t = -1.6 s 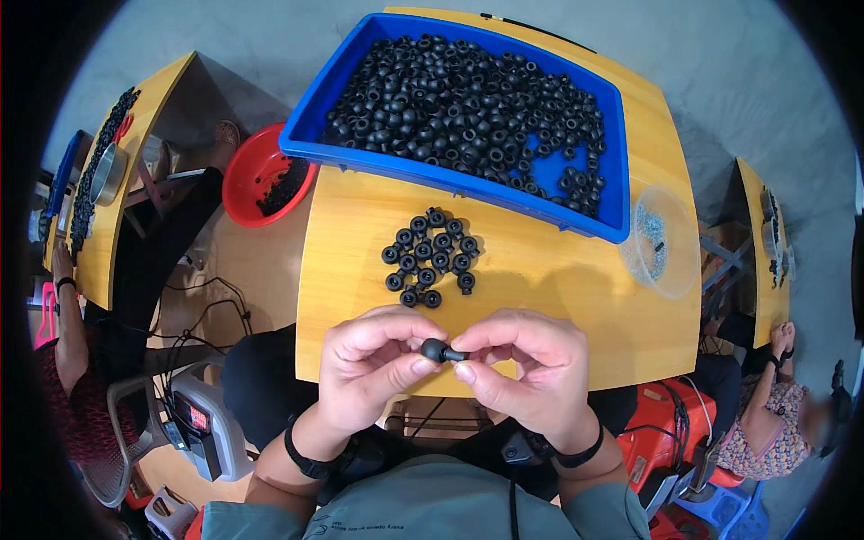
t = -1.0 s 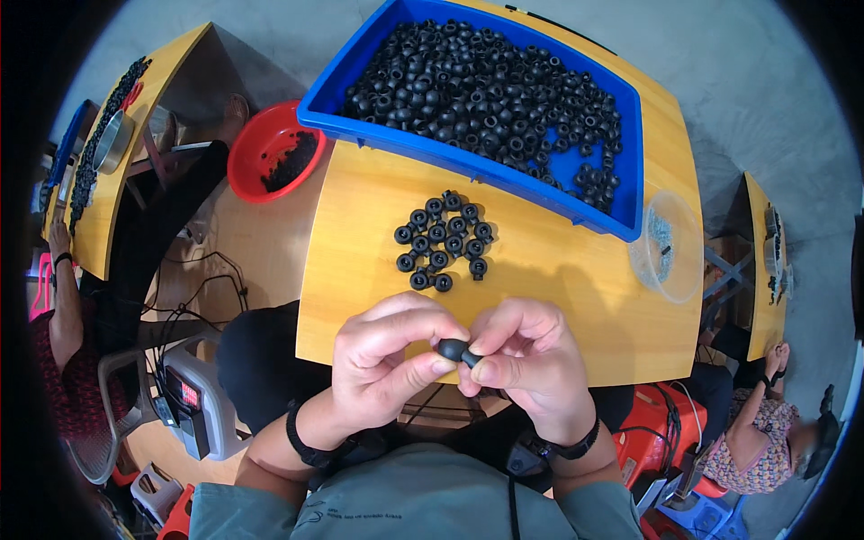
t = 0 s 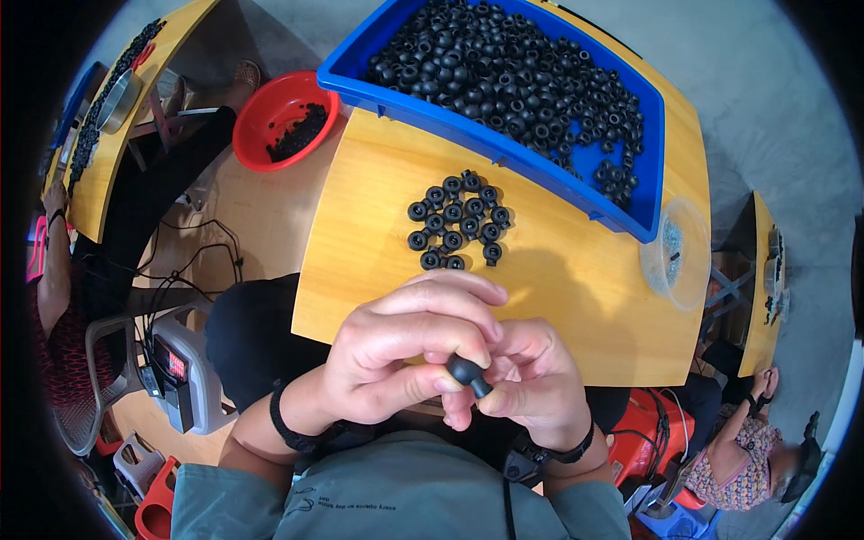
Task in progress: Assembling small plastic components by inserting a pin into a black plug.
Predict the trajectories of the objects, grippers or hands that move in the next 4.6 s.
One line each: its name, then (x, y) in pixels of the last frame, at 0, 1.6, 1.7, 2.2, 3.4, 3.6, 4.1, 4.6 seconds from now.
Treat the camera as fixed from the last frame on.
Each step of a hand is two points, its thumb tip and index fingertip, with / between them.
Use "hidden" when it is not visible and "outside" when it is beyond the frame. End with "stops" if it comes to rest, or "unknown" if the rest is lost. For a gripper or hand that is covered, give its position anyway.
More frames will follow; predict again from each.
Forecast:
round black plug: (463, 369) (437, 382) (438, 372) (505, 261) (447, 275) stops
black plastic pin: (481, 387) (436, 391) (438, 382) hidden hidden hidden hidden hidden
round black plug: hidden hidden hidden hidden (603, 121) (506, 307) (489, 308) (475, 298)
left hand: (463, 404)/(478, 369) (477, 453)/(497, 337) (475, 448)/(490, 319) (478, 306)/(437, 190) (434, 283)/(425, 202) (470, 329)/(481, 275) (487, 320)/(487, 298) (476, 307)/(480, 279)
right hand: (483, 406)/(451, 369) (441, 395)/(447, 361) (444, 388)/(451, 353) (515, 265)/(534, 236) (602, 143)/(595, 123) (526, 300)/(506, 278) (532, 316)/(527, 291) (644, 250)/(655, 251)

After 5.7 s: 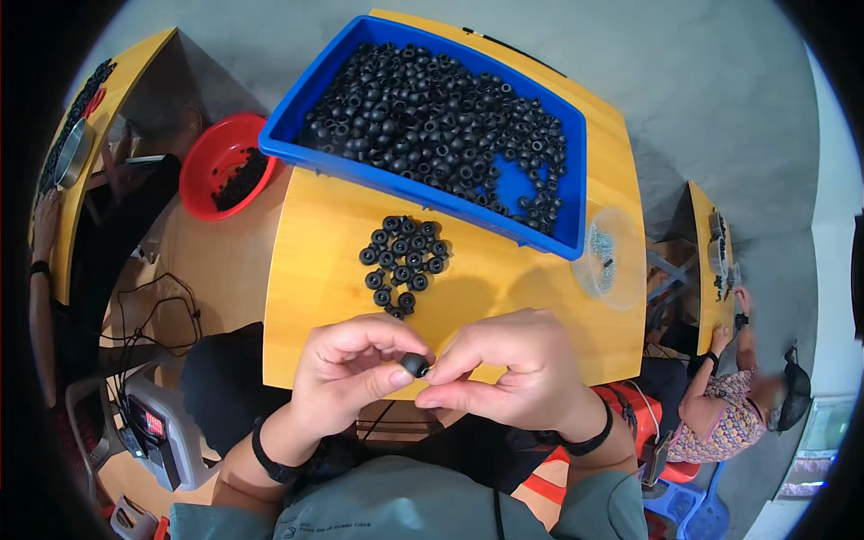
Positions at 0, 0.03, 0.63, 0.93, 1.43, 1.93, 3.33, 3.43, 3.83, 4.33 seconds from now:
round black plug: (413, 363) (412, 362) (428, 356) (415, 334) (405, 328) (402, 330) (399, 356) (397, 356) (401, 368) (412, 375)
small silver metal insert: (425, 370) (424, 369) (420, 349) (418, 340) (411, 333) (410, 334) (415, 359) (413, 359) hidden hidden
left hand: (409, 377)/(419, 347) (408, 377)/(418, 347) (417, 370)/(427, 343) (405, 342)/(415, 320) (395, 338)/(408, 311) (390, 337)/(406, 310) (396, 366)/(413, 333) (398, 368)/(409, 334) (409, 380)/(413, 351) (423, 390)/(424, 361)
right hand: (426, 399)/(444, 384) (424, 398)/(442, 383) (422, 378)/(447, 346) (509, 170)/(527, 196) (492, 195)/(495, 196) (523, 179)/(522, 173) (422, 381)/(437, 349) (420, 380)/(435, 350) (420, 379)/(433, 357) (434, 381)/(414, 368)

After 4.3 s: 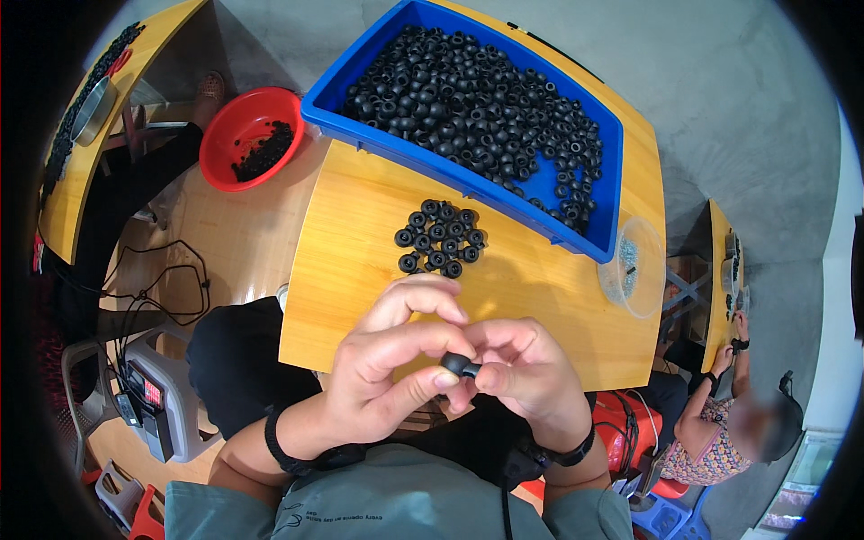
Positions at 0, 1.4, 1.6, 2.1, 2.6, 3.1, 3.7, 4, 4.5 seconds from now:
round black plug: (455, 363) (454, 360) (459, 364) (454, 360) (375, 269) (396, 267) stops
round black plug: hidden hidden hidden hidden hidden hidden (496, 355) (467, 355) (449, 351)
left hand: (461, 379)/(463, 350) (473, 397)/(471, 339) (458, 379)/(461, 342) (465, 377)/(468, 346) (379, 288)/(375, 261) (395, 283)/(386, 258) (478, 364)/(494, 324) (473, 372)/(486, 329) (446, 367)/(461, 340)
right hand: (469, 371)/(447, 357) (491, 355)/(429, 377) (496, 348)/(433, 374) (486, 352)/(434, 359) (630, 215)/(606, 203) (516, 179)/(527, 160) (521, 352)/(476, 339) (484, 337)/(459, 349) (456, 326)/(432, 350)

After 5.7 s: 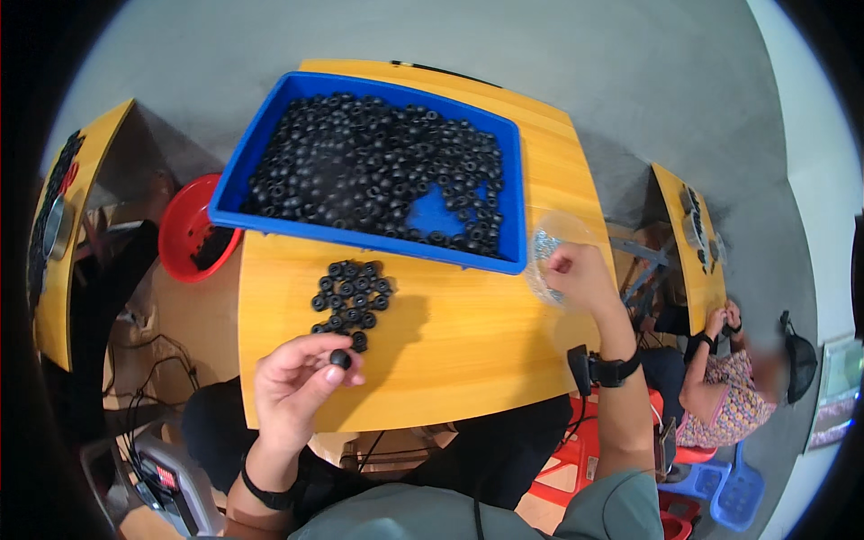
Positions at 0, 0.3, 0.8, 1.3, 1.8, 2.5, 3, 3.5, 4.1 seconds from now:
round black plug: (340, 359) (329, 364) (335, 362) (337, 379) (356, 391) (343, 368) (332, 367) (332, 366) (338, 379)
small silver metal insert: hidden hidden hidden hidden (368, 393) (348, 370) (336, 370) (337, 370) (343, 382)
black plastic pin: hidden hidden hidden hidden hidden hidden hidden (483, 168) (366, 375)
left hand: (339, 372)/(343, 342) (329, 373)/(333, 349) (334, 371)/(337, 346) (332, 391)/(346, 363) (358, 402)/(362, 375) (338, 374)/(349, 356) (321, 374)/(340, 350) (321, 374)/(340, 349) (320, 385)/(346, 364)
right hand: (549, 277)/(551, 274) (545, 272)/(545, 267) (542, 267)/(544, 263) (510, 334)/(510, 326) (377, 403)/(386, 387) (368, 339)/(380, 331) (481, 183)/(481, 182) (482, 176)/(483, 159) (375, 379)/(361, 357)

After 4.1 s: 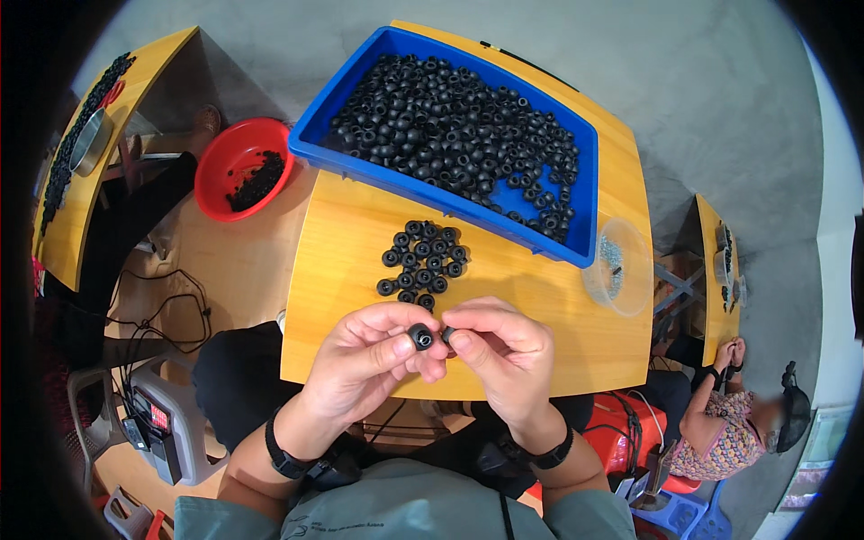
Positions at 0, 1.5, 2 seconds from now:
round black plug: (420, 336) (427, 374) (427, 404)
black plastic pin: (448, 336) (446, 377) (438, 416)
left hand: (400, 339)/(431, 322) (425, 386)/(437, 357) (422, 414)/(433, 329)
right hand: (456, 342)/(448, 317) (443, 390)/(455, 369) (434, 438)/(408, 394)

